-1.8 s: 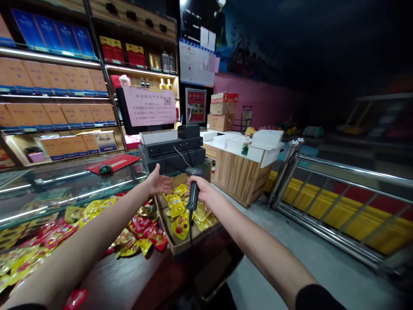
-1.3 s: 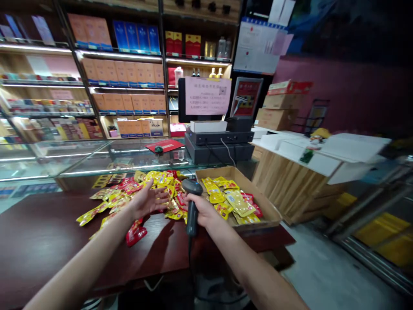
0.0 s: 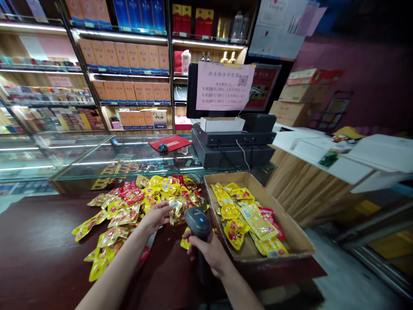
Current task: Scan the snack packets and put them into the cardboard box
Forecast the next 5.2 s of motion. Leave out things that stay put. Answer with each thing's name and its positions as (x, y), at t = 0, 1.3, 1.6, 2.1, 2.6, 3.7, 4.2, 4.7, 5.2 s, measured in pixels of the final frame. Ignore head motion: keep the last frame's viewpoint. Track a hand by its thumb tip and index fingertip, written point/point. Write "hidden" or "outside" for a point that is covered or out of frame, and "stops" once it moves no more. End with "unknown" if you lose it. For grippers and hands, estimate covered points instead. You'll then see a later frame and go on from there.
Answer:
black handheld barcode scanner: (200, 238) (205, 229) (236, 223) (264, 184) (216, 185) (182, 219) (192, 215) (195, 216) (190, 216)
gold foil snack packet: (177, 208) (185, 211) (206, 206) hidden hidden (236, 193) stops
large yellow snack packet: hidden hidden hidden hidden hidden (166, 203) (178, 212) (179, 203) (177, 198)
left hand: (175, 208)/(171, 206) (183, 211)/(184, 204) (196, 179)/(212, 193) (223, 150)/(231, 167) (182, 157)/(194, 172) (172, 212)/(166, 201) (175, 213)/(173, 200) (180, 202)/(174, 193) (183, 201)/(179, 195)
right hand: (188, 237)/(184, 236) (194, 227)/(196, 218) (224, 215)/(222, 208) (256, 173)/(259, 175) (209, 178)/(210, 179) (172, 213)/(174, 213) (182, 209)/(185, 203) (185, 212)/(187, 209) (181, 216)/(182, 220)

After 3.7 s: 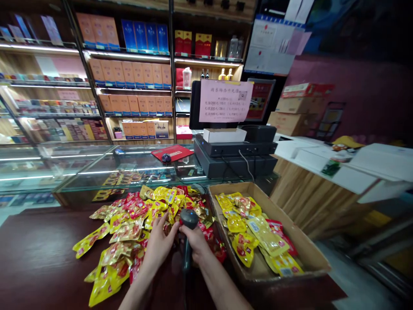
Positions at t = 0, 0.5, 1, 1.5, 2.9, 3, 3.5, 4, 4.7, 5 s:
black handheld barcode scanner: (188, 232) (199, 229) (203, 229) (198, 229) (254, 241) (276, 245) (283, 245) (189, 225) (184, 220) (200, 220)
large yellow snack packet: (172, 215) (183, 225) (184, 215) (182, 209) (219, 230) (235, 232) (250, 246) (266, 260) stops
yellow snack packet: hidden hidden hidden hidden hidden hidden hidden hidden (170, 216) (184, 213)
left hand: (179, 225)/(171, 213) (182, 227)/(179, 212) (186, 215)/(180, 205) (189, 214)/(184, 206) (209, 199)/(227, 218) (225, 198)/(244, 220) (225, 199)/(237, 217) (147, 197)/(158, 202) (172, 209)/(171, 204) (186, 214)/(183, 207)
right hand: (178, 226)/(180, 226) (189, 223)/(192, 215) (193, 225)/(194, 222) (188, 230)/(190, 234) (243, 228)/(236, 222) (263, 231)/(255, 224) (270, 229)/(263, 221) (178, 219)/(180, 217) (175, 212)/(175, 208) (191, 213)/(192, 209)

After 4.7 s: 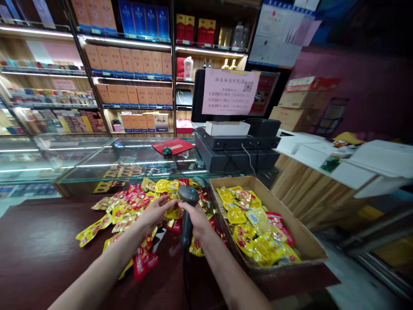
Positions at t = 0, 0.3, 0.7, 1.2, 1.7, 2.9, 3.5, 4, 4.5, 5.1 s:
black handheld barcode scanner: (188, 211) (203, 212) (210, 220) (208, 226) (207, 226) (254, 185) (196, 211) (185, 224) (192, 220) (202, 220)
yellow snack packet: (173, 208) (187, 204) (192, 210) (192, 206) (192, 205) hidden hidden hidden hidden hidden
gold foil snack packet: hidden hidden hidden hidden hidden hidden hidden (170, 213) (175, 208) (183, 204)
left hand: (175, 201)/(174, 196) (189, 206)/(186, 199) (196, 209)/(192, 208) stops
right hand: (179, 203)/(178, 200) (195, 204)/(195, 201) (201, 213)/(201, 209) (196, 221)/(198, 228) (196, 223)/(199, 229) (245, 175)/(248, 177) (187, 203)/(189, 203) (176, 216)/(178, 216) (184, 215)/(185, 211) (194, 214)/(193, 207)

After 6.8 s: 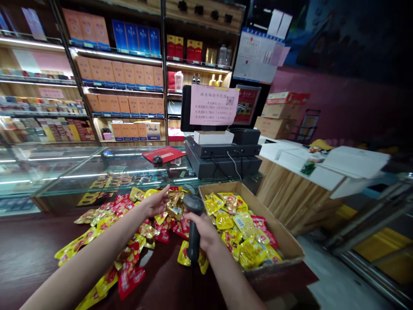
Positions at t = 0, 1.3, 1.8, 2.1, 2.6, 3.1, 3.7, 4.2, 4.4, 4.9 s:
black handheld barcode scanner: (194, 221) (246, 210) (195, 222) (166, 228) (168, 236) (195, 230) (198, 228) (200, 226) (200, 226) (216, 225)
gold foil snack packet: (175, 203) hidden (227, 200) stops
gold foil snack packet: hidden hidden hidden hidden (148, 241) (176, 217) (181, 214) (183, 213) (180, 217) (187, 213)
left hand: (170, 185)/(170, 197) (196, 171)/(209, 190) (141, 183)/(158, 196) (130, 217)/(145, 217) (141, 231)/(147, 227) (178, 224)/(175, 215) (186, 215)/(184, 206) (182, 209)/(182, 208) (171, 202)/(179, 212) (172, 187)/(188, 203)
right hand: (185, 216)/(186, 211) (243, 201)/(242, 200) unknown

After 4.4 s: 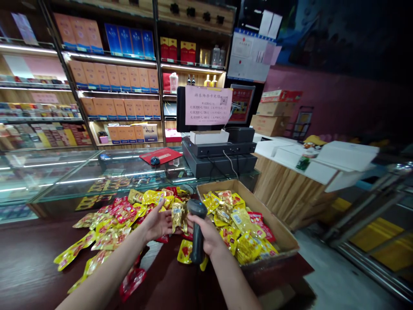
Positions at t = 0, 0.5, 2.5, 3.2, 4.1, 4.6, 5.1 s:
black handheld barcode scanner: (197, 224) (213, 221) (180, 238) (175, 239) (193, 239) stops
gold foil snack packet: (179, 216) (184, 212) (224, 222) stops
red snack packet: hidden hidden (159, 229) (161, 234) (178, 199) stops
left hand: (168, 201)/(177, 211) (169, 187)/(186, 202) (137, 217)/(149, 216) (159, 226)/(161, 225) (178, 199)/(173, 197) stops
right hand: (188, 216)/(188, 215) (206, 208)/(202, 208) (172, 225)/(172, 230) (165, 236)/(165, 230) (180, 234)/(184, 238) stops

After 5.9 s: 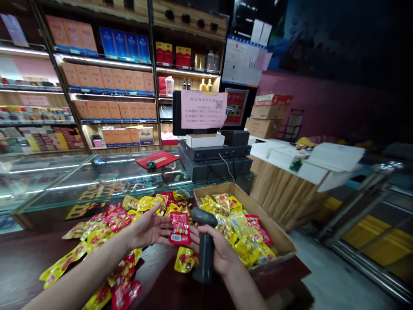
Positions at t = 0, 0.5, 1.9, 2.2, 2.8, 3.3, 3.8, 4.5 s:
black handheld barcode scanner: (215, 214) (228, 198) (170, 210) (159, 194) (174, 211) (195, 230) (188, 236) (188, 237)
red snack packet: (180, 228) (207, 191) (204, 202) stops
yellow snack packet: (147, 202) (147, 202) (147, 202) (146, 200) (159, 208) (175, 210) (175, 202) (176, 203)
left hand: (164, 202)/(177, 220) (195, 170)/(207, 184) (127, 204)/(137, 203) (125, 205)/(134, 204) (153, 209)/(150, 202) (172, 207)/(168, 203) (174, 199)/(170, 198) (175, 200)/(169, 200)

